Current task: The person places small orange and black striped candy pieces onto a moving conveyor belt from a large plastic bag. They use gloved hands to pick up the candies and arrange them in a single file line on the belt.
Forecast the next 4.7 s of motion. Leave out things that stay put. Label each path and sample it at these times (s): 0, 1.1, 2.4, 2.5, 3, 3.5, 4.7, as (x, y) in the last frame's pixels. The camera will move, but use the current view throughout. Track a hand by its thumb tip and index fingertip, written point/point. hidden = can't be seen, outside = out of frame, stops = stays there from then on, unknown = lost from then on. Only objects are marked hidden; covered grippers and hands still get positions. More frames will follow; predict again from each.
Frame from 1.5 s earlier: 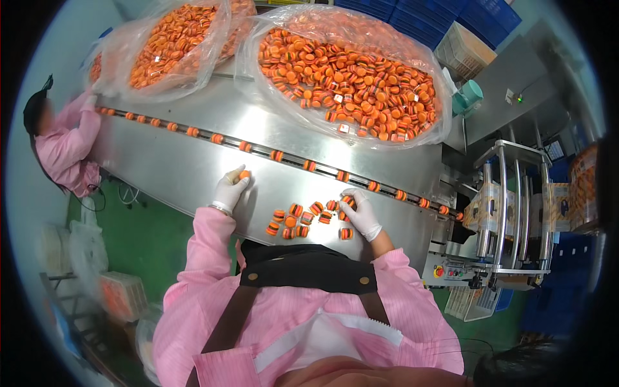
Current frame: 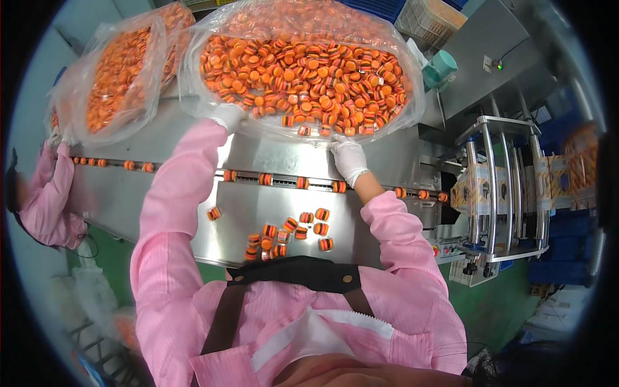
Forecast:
orange striped burger candy: hidden hidden (256, 167) (243, 172) (256, 176) (256, 176) hidden
left hand: (242, 125)/(241, 120) (247, 121)/(249, 118) (214, 205)/(207, 188) (224, 215)/(215, 198) (224, 212)/(218, 204) (222, 209)/(217, 202) (219, 208)/(214, 202)
right hand: (334, 151)/(332, 146) (281, 106)/(281, 98) (257, 167)/(258, 164) (241, 178)/(245, 172) (264, 142)/(269, 137) (274, 111)/(276, 106) (276, 124)/(274, 119)

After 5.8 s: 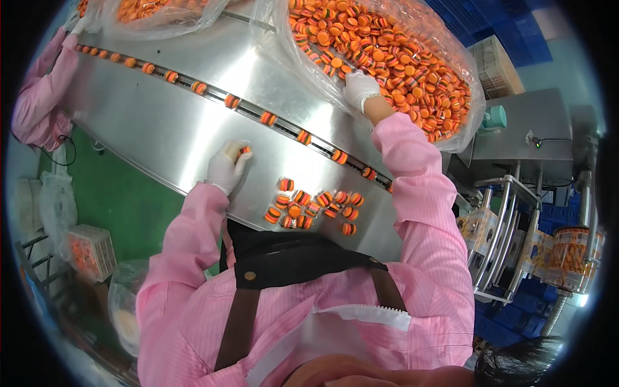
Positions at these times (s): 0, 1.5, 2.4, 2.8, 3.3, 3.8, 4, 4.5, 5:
orange striped burger candy: hidden hidden hidden (375, 76) (325, 172) (315, 187) stops
right hand: (348, 87)/(351, 81) (330, 186)/(331, 176) (356, 78)/(368, 69) (364, 77)/(372, 69) (320, 177)/(320, 170) (391, 84)/(390, 82) (416, 58)/(416, 58) (400, 40)/(401, 46) (388, 40)/(384, 48)

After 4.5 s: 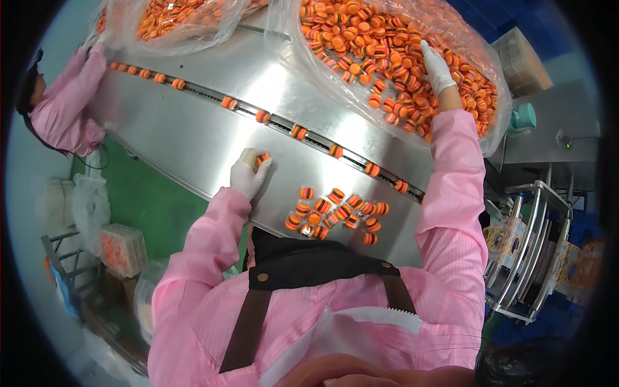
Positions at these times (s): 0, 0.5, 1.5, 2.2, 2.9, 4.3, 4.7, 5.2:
right hand: (422, 40)/(425, 47) (408, 41)/(407, 49) (408, 74)/(413, 67) (364, 168)/(363, 163) (419, 189)/(422, 199) (373, 82)/(404, 72) (376, 81)/(397, 73) (414, 78)/(412, 70)

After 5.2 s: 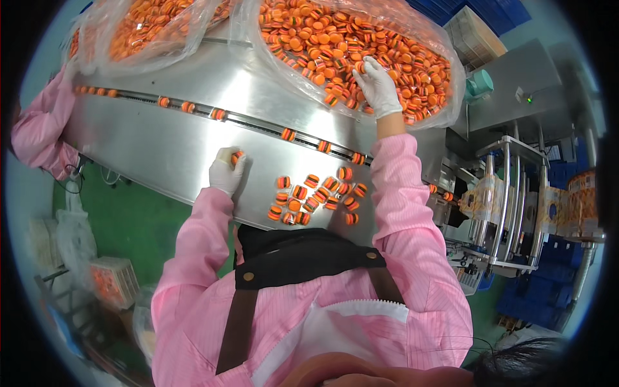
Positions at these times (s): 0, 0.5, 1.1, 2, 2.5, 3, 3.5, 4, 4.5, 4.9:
orange striped burger candy: (236, 157) (268, 179) (375, 166) (477, 200) (477, 200) (477, 200) (477, 200) (477, 200) hidden hidden
orange striped burger candy: (283, 182) (283, 182) (283, 182) (283, 182) (300, 184) (308, 138) (377, 160) stops
orange striped burger candy: (360, 67) (400, 129) (398, 203) (391, 208) (391, 209) (389, 208) (389, 208) (389, 209) (387, 205) (382, 204)
orange striped burger candy: hidden hidden (328, 96) (328, 96) (328, 96) (328, 96) (320, 96) (280, 134) (252, 155) (257, 155)
left hand: (244, 156)/(237, 150) (238, 149)/(234, 145) (326, 145)/(314, 133) (269, 116)/(271, 113) (283, 181)/(291, 167) (276, 130)/(275, 123) (324, 102)/(315, 89) (279, 128)/(278, 128) (257, 152)/(253, 147) (263, 156)/(259, 151)
right hand: (365, 64)/(363, 58) (399, 119)/(400, 114) (386, 194)/(389, 194) (380, 203)/(384, 201) (380, 202)/(384, 202) (379, 202)/(383, 202) (379, 203)/(383, 203) (379, 203)/(383, 201) (378, 199)/(384, 193) (371, 101)/(367, 86)

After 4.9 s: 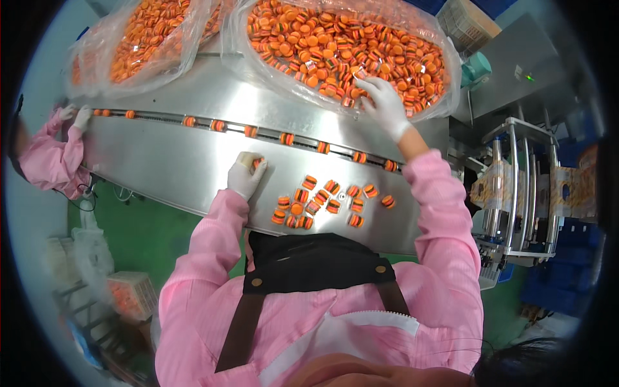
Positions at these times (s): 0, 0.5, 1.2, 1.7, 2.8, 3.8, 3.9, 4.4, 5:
orange striped burger candy: hidden (327, 53) (323, 72) (279, 138) (332, 150) hidden hidden hidden hidden
orange striped burger candy: hidden hidden hidden hidden hidden (305, 143) (307, 143) (330, 150) hidden
right hand: (365, 97)/(359, 83) (333, 67)/(326, 60) (318, 77)/(326, 64) (277, 139)/(282, 135) (313, 130)/(314, 125) (304, 150)/(308, 143) (306, 146)/(311, 137) (319, 87)/(332, 87) (278, 122)/(281, 116)

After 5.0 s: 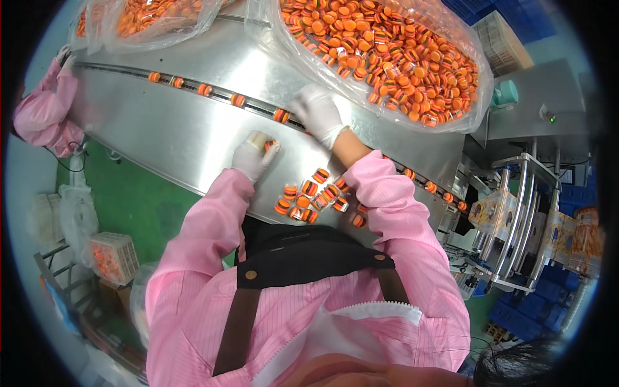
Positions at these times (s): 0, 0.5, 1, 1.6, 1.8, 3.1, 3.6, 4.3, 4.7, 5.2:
orange striped burger candy: hidden (344, 71) (251, 72) (237, 102) (250, 105) hidden hidden hidden hidden hidden
orange striped burger candy: hidden hidden hidden hidden hidden hidden hidden (252, 107) (268, 111) (268, 111)
orange striped burger candy: hidden hidden hidden hidden hidden hidden hidden (310, 121) (318, 131) (332, 140)
left hand: (278, 145)/(271, 141) (278, 145)/(271, 140) (280, 147)/(273, 144) (281, 149)/(273, 145) (280, 148)/(274, 143) (313, 52)/(318, 41) (329, 56)/(333, 44) (239, 111)/(250, 106) (296, 70)/(306, 62) (345, 67)/(356, 70)
right hand: (297, 104)/(301, 97) (339, 78)/(347, 76) (252, 80)/(257, 70) (241, 93)/(238, 81) (326, 60)/(329, 48) (280, 117)/(284, 111) (341, 55)/(346, 46) (306, 125)/(309, 118) (316, 135)/(321, 127) (372, 101)/(379, 87)

